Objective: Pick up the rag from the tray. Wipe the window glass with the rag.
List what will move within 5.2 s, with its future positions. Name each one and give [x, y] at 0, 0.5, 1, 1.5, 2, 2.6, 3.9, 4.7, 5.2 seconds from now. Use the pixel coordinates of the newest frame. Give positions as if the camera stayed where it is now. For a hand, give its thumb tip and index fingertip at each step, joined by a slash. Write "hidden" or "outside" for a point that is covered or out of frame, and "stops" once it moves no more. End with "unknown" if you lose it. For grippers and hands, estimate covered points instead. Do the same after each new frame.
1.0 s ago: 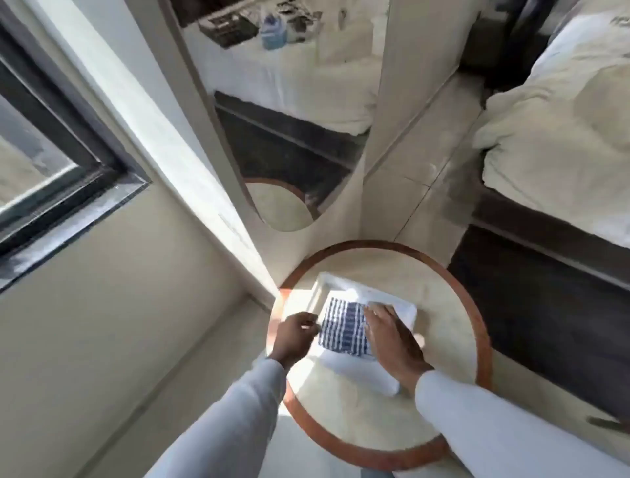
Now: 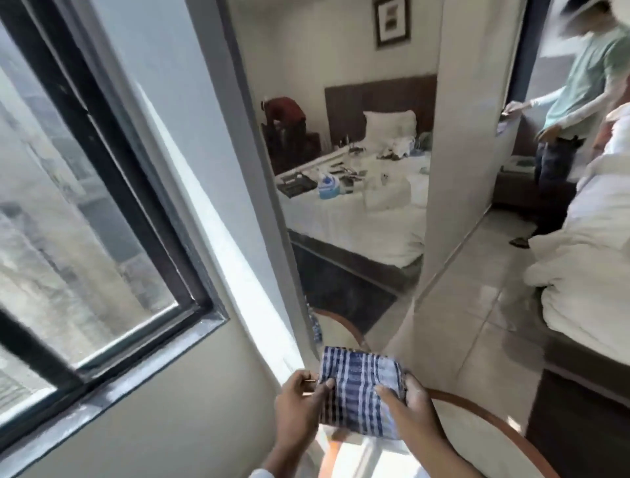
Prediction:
blue and white checkered rag: [361, 391] [31, 166] outside outside outside outside outside outside outside
left hand: [331, 386]/[321, 390] outside outside unknown
right hand: [377, 390]/[379, 375] [22, 115]/[36, 120] outside outside outside outside outside outside outside

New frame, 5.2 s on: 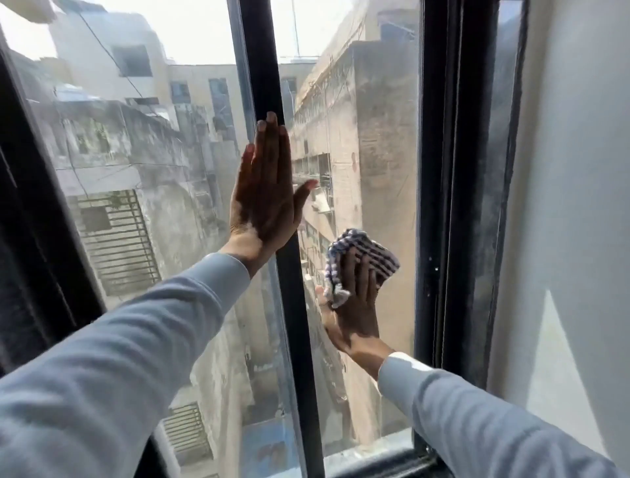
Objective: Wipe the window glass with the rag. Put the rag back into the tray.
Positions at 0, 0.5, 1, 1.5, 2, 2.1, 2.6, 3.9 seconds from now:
blue and white checkered rag: [358, 263] [349, 237] [354, 187] [382, 155] [393, 206] [379, 238] [468, 319] outside
left hand: [310, 173]/[273, 122] [315, 174]/[277, 123] [314, 176]/[274, 126] [311, 176]/[276, 126] [313, 178]/[279, 128] [316, 177]/[279, 129] [418, 270]/[436, 300] outside
right hand: [322, 296]/[344, 257] [320, 263]/[327, 223] [329, 219]/[337, 182] [350, 186]/[374, 153] [351, 220]/[377, 216] [342, 248]/[340, 266] [515, 282]/[451, 277] outside

